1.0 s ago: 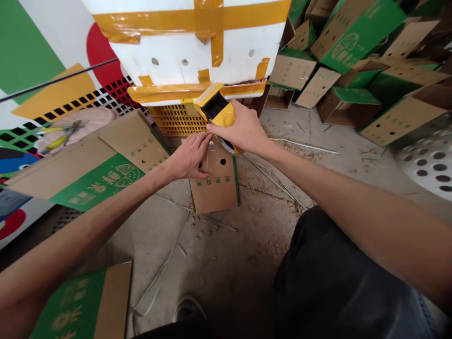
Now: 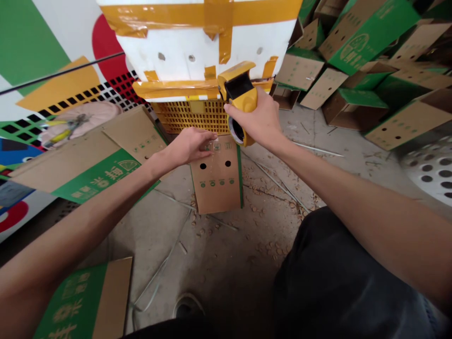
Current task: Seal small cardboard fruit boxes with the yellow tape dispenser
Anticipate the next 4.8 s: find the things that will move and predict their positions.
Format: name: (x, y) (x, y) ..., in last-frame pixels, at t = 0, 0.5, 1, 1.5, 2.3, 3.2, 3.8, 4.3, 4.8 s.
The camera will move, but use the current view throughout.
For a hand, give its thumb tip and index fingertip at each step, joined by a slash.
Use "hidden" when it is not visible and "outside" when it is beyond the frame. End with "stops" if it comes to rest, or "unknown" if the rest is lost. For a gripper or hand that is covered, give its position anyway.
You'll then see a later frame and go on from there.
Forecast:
yellow tape dispenser: (242, 99) (241, 100) (239, 101) (239, 100) (237, 102) (234, 106) (248, 96) (245, 96) (243, 102)
small brown and green cardboard box: (217, 174) (218, 175) (217, 176) (218, 174) (217, 174) (217, 173) (218, 180) (217, 188) (217, 204)
left hand: (213, 152)/(217, 141) (214, 166)/(218, 143) (214, 151)/(215, 146) (214, 163)/(221, 141) (211, 156)/(220, 143) (221, 174)/(220, 135) (215, 155)/(214, 151) (220, 189)/(214, 175) (211, 207)/(211, 175)
right hand: (227, 104)/(238, 98) (227, 107)/(237, 99) (227, 110)/(238, 98) (226, 109)/(236, 97) (224, 112)/(236, 101) (223, 117)/(235, 107) (233, 102)/(246, 96) (230, 104)/(243, 97) (228, 109)/(240, 102)

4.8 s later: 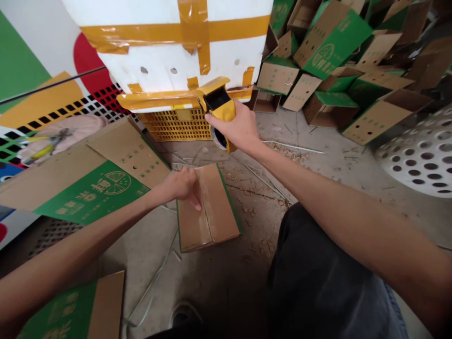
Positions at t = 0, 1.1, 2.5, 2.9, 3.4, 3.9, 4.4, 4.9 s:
left hand: (200, 210)/(199, 179) (208, 182)/(198, 174) (201, 182)/(207, 168) stops
right hand: (207, 117)/(218, 110) (205, 120)/(213, 115) (204, 122)/(215, 116) (203, 123)/(214, 117) (203, 122)/(213, 115) (202, 123)/(212, 116) stops

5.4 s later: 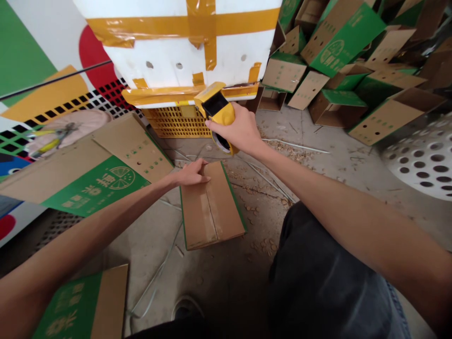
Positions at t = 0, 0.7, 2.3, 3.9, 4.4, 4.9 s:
yellow tape dispenser: (220, 113) (219, 112) (225, 109) (211, 118) (212, 117) (214, 115)
small brown and green cardboard box: (211, 204) (211, 205) hidden (213, 256) (214, 251) (215, 251)
right hand: (207, 124)/(218, 115) (208, 123)/(218, 115) (212, 122)/(224, 110) (201, 134)/(212, 121) (203, 134)/(214, 121) (204, 132)/(214, 119)

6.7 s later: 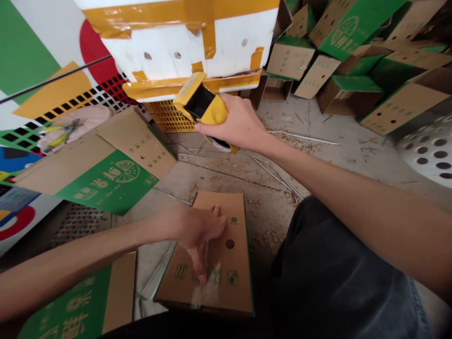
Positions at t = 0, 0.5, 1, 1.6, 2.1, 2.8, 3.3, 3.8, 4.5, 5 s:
yellow tape dispenser: (207, 108) (205, 109) (204, 109) (204, 110) (203, 113) (200, 115) (200, 116) (199, 118) stops
small brown and green cardboard box: hidden (209, 260) (208, 260) (209, 264) (209, 271) (208, 271) (208, 271) (208, 273) (209, 268) (209, 268)
right hand: (199, 129)/(207, 112) (198, 131)/(206, 113) (197, 132)/(206, 117) (198, 132)/(208, 120) (197, 134)/(207, 122) (194, 136)/(206, 125) (194, 137)/(206, 126) (193, 138)/(204, 127) stops

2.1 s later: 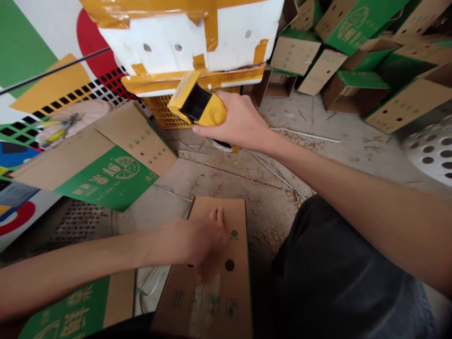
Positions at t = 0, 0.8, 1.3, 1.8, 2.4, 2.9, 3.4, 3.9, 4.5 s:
yellow tape dispenser: (204, 107) (201, 109) (201, 110) (200, 112) (198, 113) (198, 113) (199, 114) (200, 116) (198, 119)
small brown and green cardboard box: (209, 268) (208, 268) (208, 268) (209, 271) (209, 266) (209, 266) (209, 262) (209, 258) (209, 254)
left hand: (194, 271)/(220, 237) (205, 236)/(221, 230) (208, 240)/(219, 238) (211, 241)/(224, 239) (210, 232)/(214, 235) (212, 233)/(211, 237) unknown
right hand: (198, 130)/(208, 116) (195, 132)/(207, 120) (195, 132)/(207, 121) (194, 134)/(205, 122) (194, 137)/(205, 125) (194, 136)/(204, 125) (195, 136)/(206, 125) (196, 138)/(208, 126) (195, 142)/(208, 128)

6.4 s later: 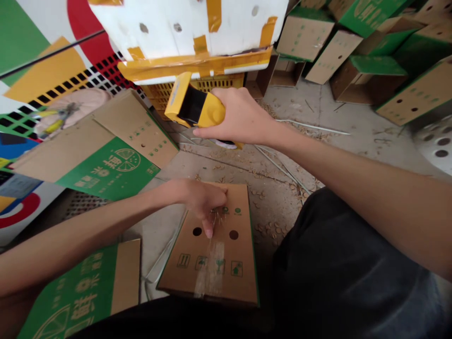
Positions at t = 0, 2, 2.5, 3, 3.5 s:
yellow tape dispenser: (201, 108) (199, 115) (197, 123) (196, 125) (204, 106)
left hand: (208, 238)/(220, 222) (213, 223)/(213, 215) (214, 230)/(221, 220) (212, 231)/(219, 219) (218, 210)/(220, 204)
right hand: (199, 133)/(211, 117) (201, 142)/(212, 122) (202, 149)/(212, 130) (200, 150)/(211, 133) (197, 127)/(213, 115)

